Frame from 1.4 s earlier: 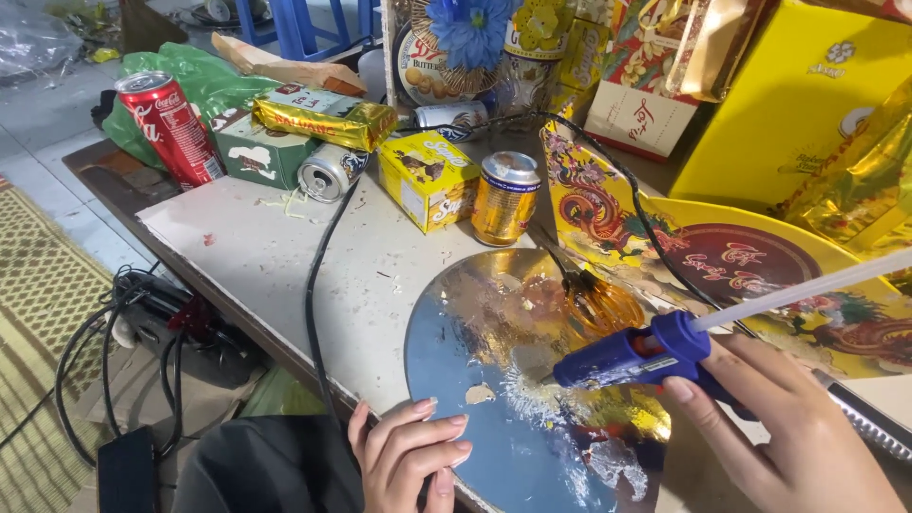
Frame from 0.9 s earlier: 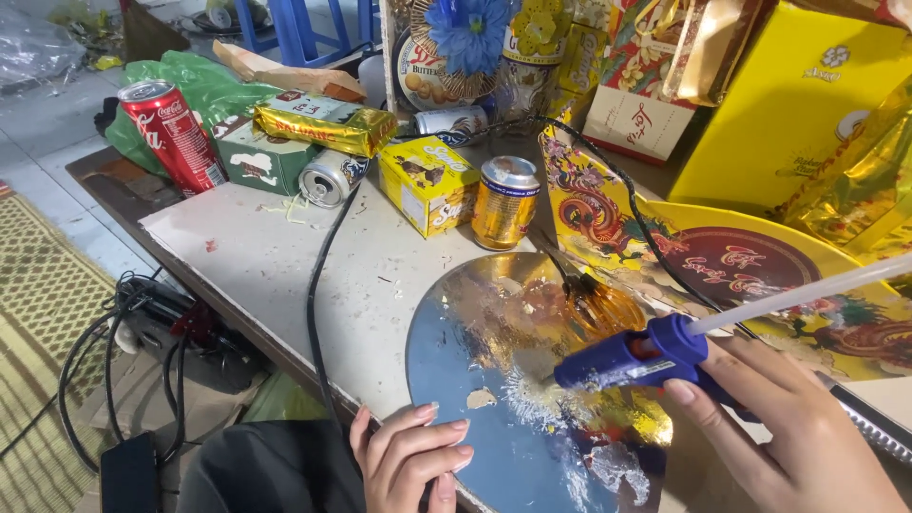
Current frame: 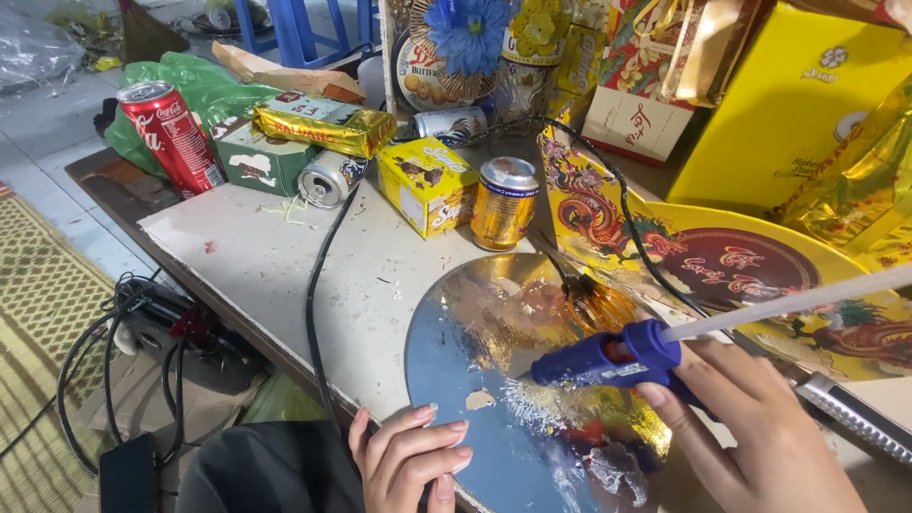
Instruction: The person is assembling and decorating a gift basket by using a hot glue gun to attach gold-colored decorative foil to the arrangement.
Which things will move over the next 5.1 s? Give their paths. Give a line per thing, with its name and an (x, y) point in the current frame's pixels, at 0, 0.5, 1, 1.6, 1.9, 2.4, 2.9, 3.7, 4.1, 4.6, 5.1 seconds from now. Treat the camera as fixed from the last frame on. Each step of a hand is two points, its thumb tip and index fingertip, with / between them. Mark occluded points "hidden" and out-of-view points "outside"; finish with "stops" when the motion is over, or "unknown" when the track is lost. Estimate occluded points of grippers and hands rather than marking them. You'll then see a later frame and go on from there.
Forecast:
blue hot glue gun: (620, 359) (616, 366) (621, 360) (637, 356) (638, 364) (653, 360) (637, 373) (650, 375) (627, 378) (645, 372) (615, 377)
left hand: (444, 471)/(469, 460) (443, 469)/(469, 460) (443, 467)/(470, 461) (441, 468)/(468, 461) (443, 467)/(470, 461) (442, 465)/(472, 457) (466, 442)/(463, 433) (463, 443)/(464, 436) (463, 458)/(472, 450) (456, 463)/(472, 450) (452, 460)/(470, 450)
right hand: (655, 399)/(657, 352) (652, 407)/(652, 363) (654, 402)/(657, 367) (668, 399)/(671, 365) (671, 405)/(677, 376) (689, 397)/(689, 368) (672, 408)/(690, 372) (685, 409)/(692, 373) (668, 412)/(667, 368) (676, 410)/(675, 368) (660, 410)/(654, 364)

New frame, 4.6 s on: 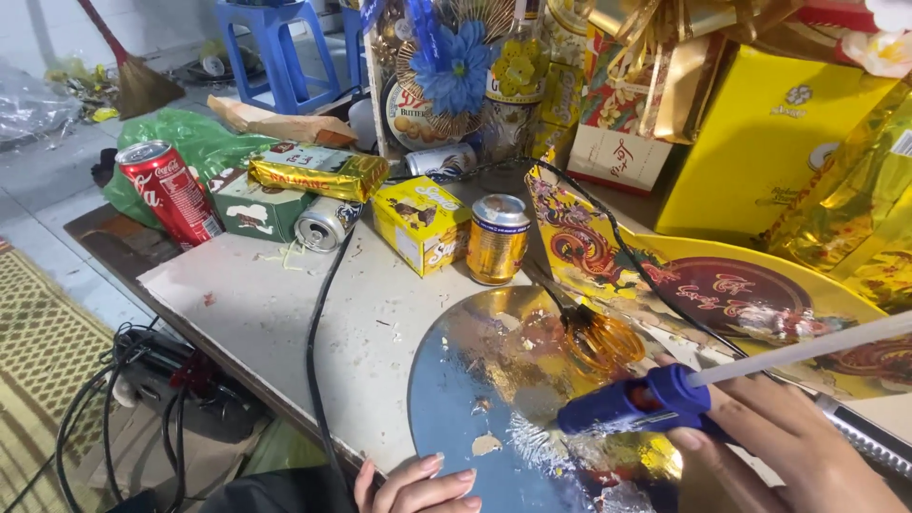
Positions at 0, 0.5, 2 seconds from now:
blue hot glue gun: (647, 403) (618, 412) (628, 390)
right hand: (682, 442)/(677, 398) (665, 444)/(655, 396) (663, 431)/(650, 391)

